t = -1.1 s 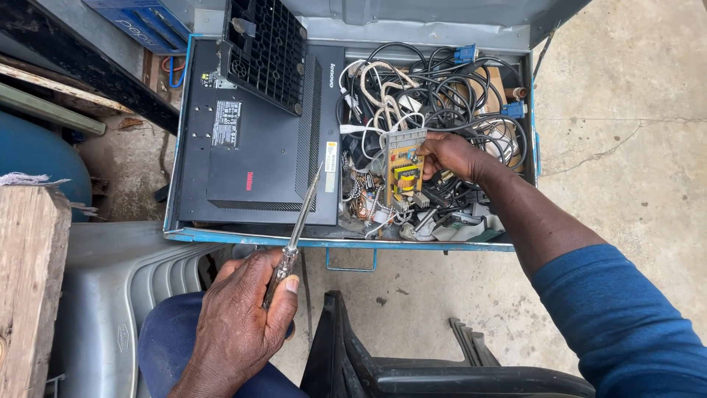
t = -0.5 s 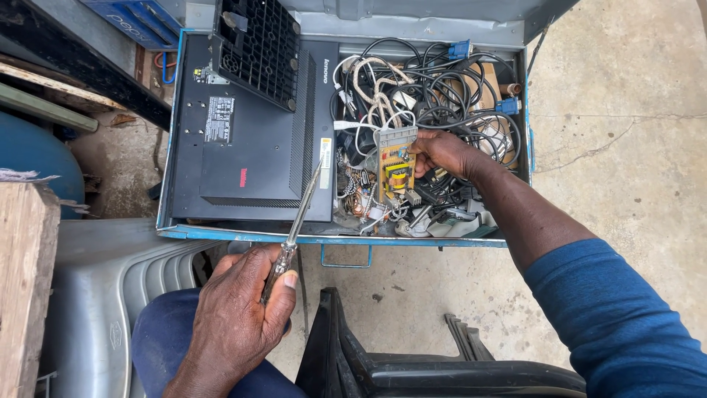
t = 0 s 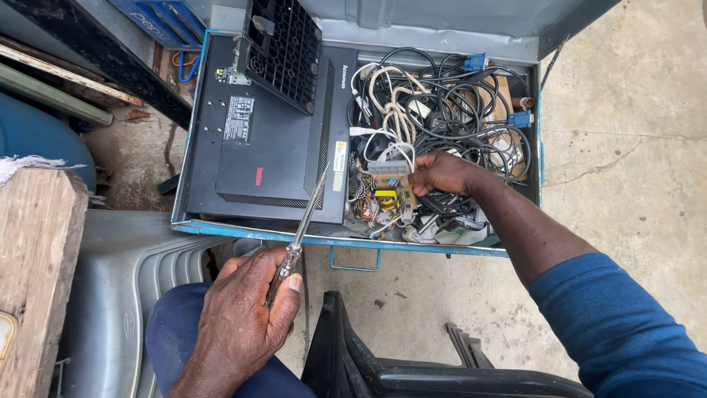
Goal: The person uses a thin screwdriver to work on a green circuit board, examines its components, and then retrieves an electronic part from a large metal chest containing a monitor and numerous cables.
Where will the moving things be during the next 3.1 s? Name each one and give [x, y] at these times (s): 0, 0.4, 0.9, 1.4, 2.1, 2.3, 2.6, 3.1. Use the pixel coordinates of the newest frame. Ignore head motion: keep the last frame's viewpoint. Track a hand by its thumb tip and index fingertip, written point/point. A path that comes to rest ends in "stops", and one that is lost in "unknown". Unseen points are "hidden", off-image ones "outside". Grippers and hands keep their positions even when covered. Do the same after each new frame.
thin clear-handled screwdriver: [298, 238] [274, 246] [166, 282] outside outside outside outside outside
tan circuit board with yellow transformer: [391, 189] [374, 233] [374, 233] hidden hidden hidden hidden hidden
left hand: [293, 282]/[289, 257] [268, 293]/[266, 266] [186, 366]/[165, 325] outside outside outside outside outside
right hand: [405, 183]/[403, 181] [401, 191]/[399, 189] [164, 307]/[197, 290] outside outside outside outside outside

